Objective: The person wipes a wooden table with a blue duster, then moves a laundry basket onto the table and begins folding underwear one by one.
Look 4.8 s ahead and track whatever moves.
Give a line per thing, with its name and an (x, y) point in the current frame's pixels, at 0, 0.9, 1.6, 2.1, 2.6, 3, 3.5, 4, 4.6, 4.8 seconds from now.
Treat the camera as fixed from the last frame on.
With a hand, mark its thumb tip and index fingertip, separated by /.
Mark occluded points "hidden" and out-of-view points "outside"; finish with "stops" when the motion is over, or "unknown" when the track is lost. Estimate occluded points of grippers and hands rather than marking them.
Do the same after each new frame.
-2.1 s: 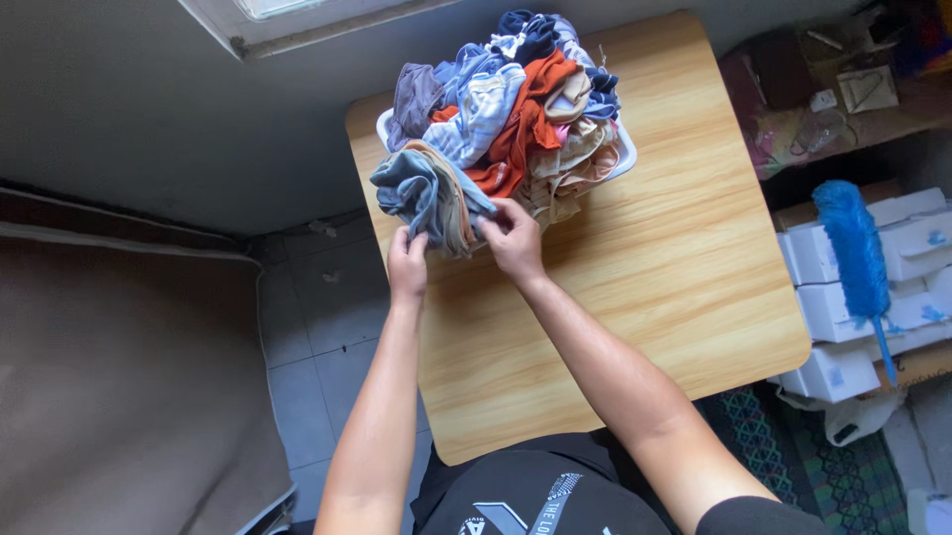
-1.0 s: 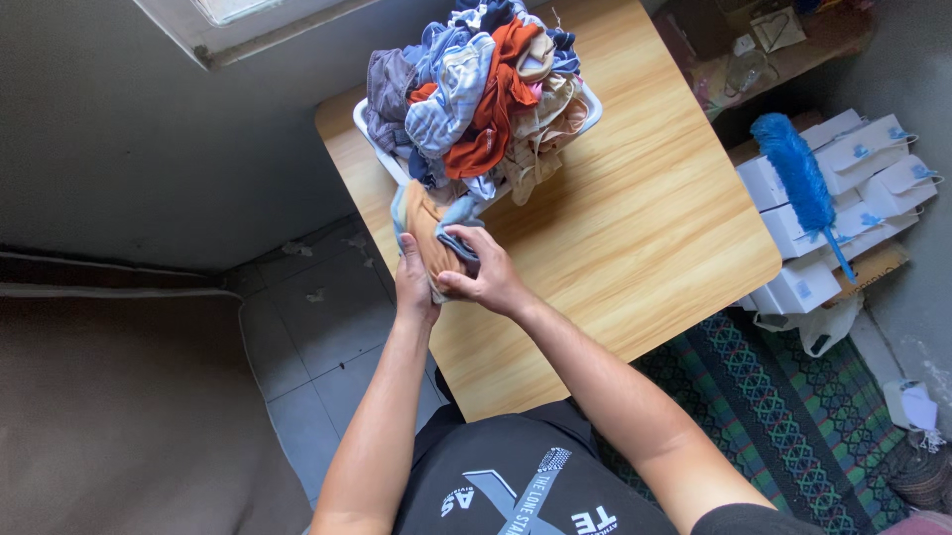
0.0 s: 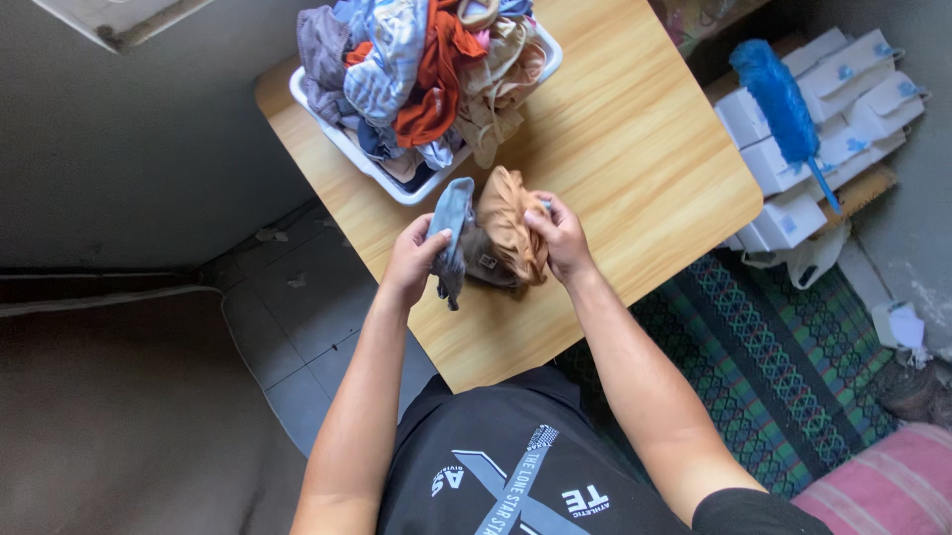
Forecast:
light blue briefs with a label: (482, 253) (526, 276) (548, 333) (684, 451) (686, 390) (642, 293) (601, 214) (586, 216) stops
left hand: (449, 231)/(450, 217) (528, 288)/(530, 240) (550, 307)/(545, 295) (648, 419)/(659, 403) (650, 392)/(648, 374) (612, 301)/(612, 291) (628, 273)/(625, 255) (625, 270)/(608, 249) (606, 263)/(565, 228) (606, 264)/(562, 229)
right hand: (530, 213)/(527, 195) (537, 258)/(537, 240) (601, 336)/(604, 317) (740, 455)/(719, 436) (768, 393)/(748, 378) (691, 245)/(674, 232) (646, 195)/(631, 187) (638, 214)/(628, 196) (643, 167)/(626, 167) (593, 220)/(576, 223)

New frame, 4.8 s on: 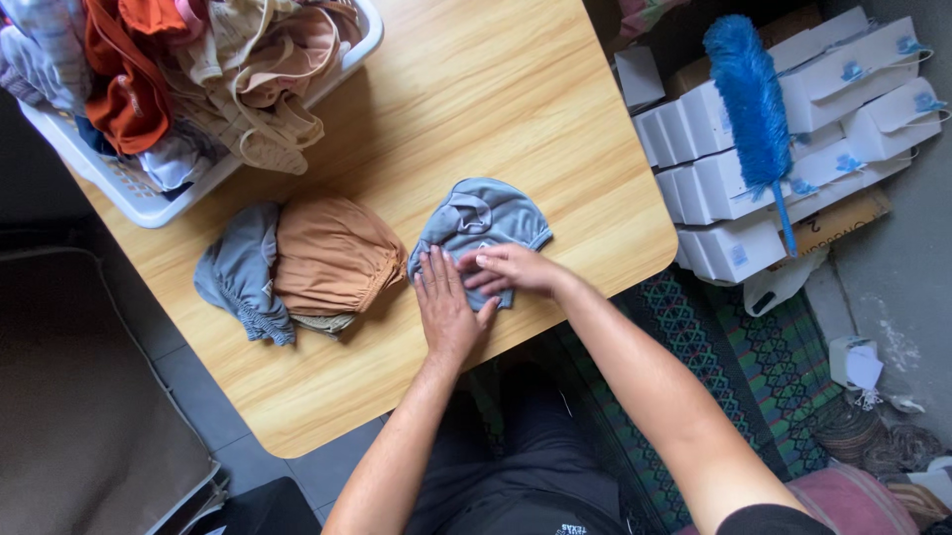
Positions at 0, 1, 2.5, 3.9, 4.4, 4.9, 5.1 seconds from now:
light blue briefs with a label: (482, 235) (485, 247) (470, 251) (506, 208) (495, 262) (495, 246) (496, 249)
left hand: (497, 300)/(443, 251) (505, 307)/(451, 258) (402, 268)/(376, 245) (516, 250)/(514, 244) (445, 222)/(442, 205) (440, 242)/(439, 218) (451, 255)/(441, 214)
right hand: (486, 243)/(469, 242) (548, 161)/(549, 142) (535, 235)/(522, 217) (552, 199)/(555, 168) (541, 202)/(540, 165) (560, 227)/(573, 200) (512, 268)/(509, 242)

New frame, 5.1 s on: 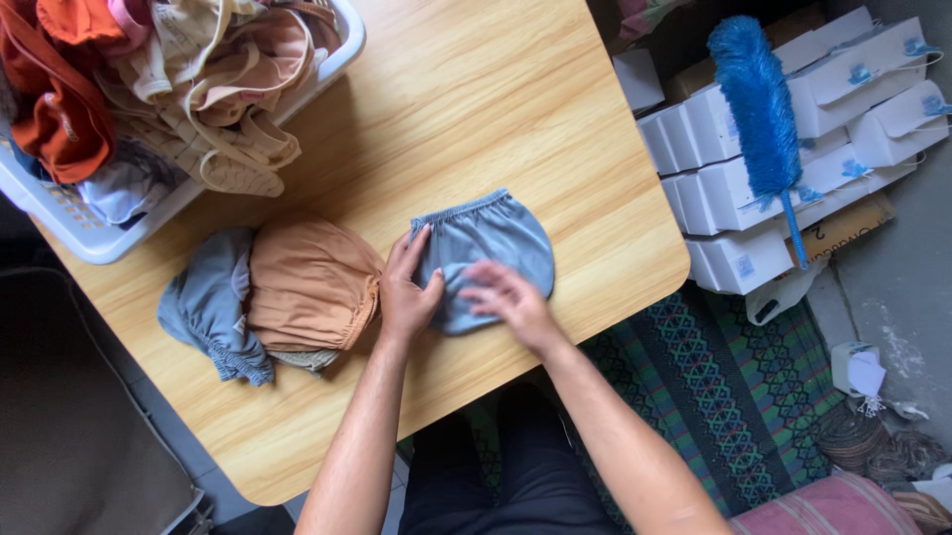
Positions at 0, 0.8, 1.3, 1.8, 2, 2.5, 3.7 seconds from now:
light blue briefs with a label: (485, 260) (493, 247) (485, 246) (486, 247) (482, 247) (457, 200) (458, 224)
left hand: (437, 267)/(426, 223) (443, 274)/(426, 217) (436, 274)/(422, 214) (431, 271)/(417, 215) (435, 255)/(417, 211) (414, 242)/(410, 202) (443, 220)/(419, 208)
right hand: (503, 281)/(500, 253) (577, 242)/(579, 221) (562, 205)/(562, 179) (545, 179)/(548, 157) (500, 198)/(500, 165) (518, 182)/(520, 168) (481, 200)/(480, 188)

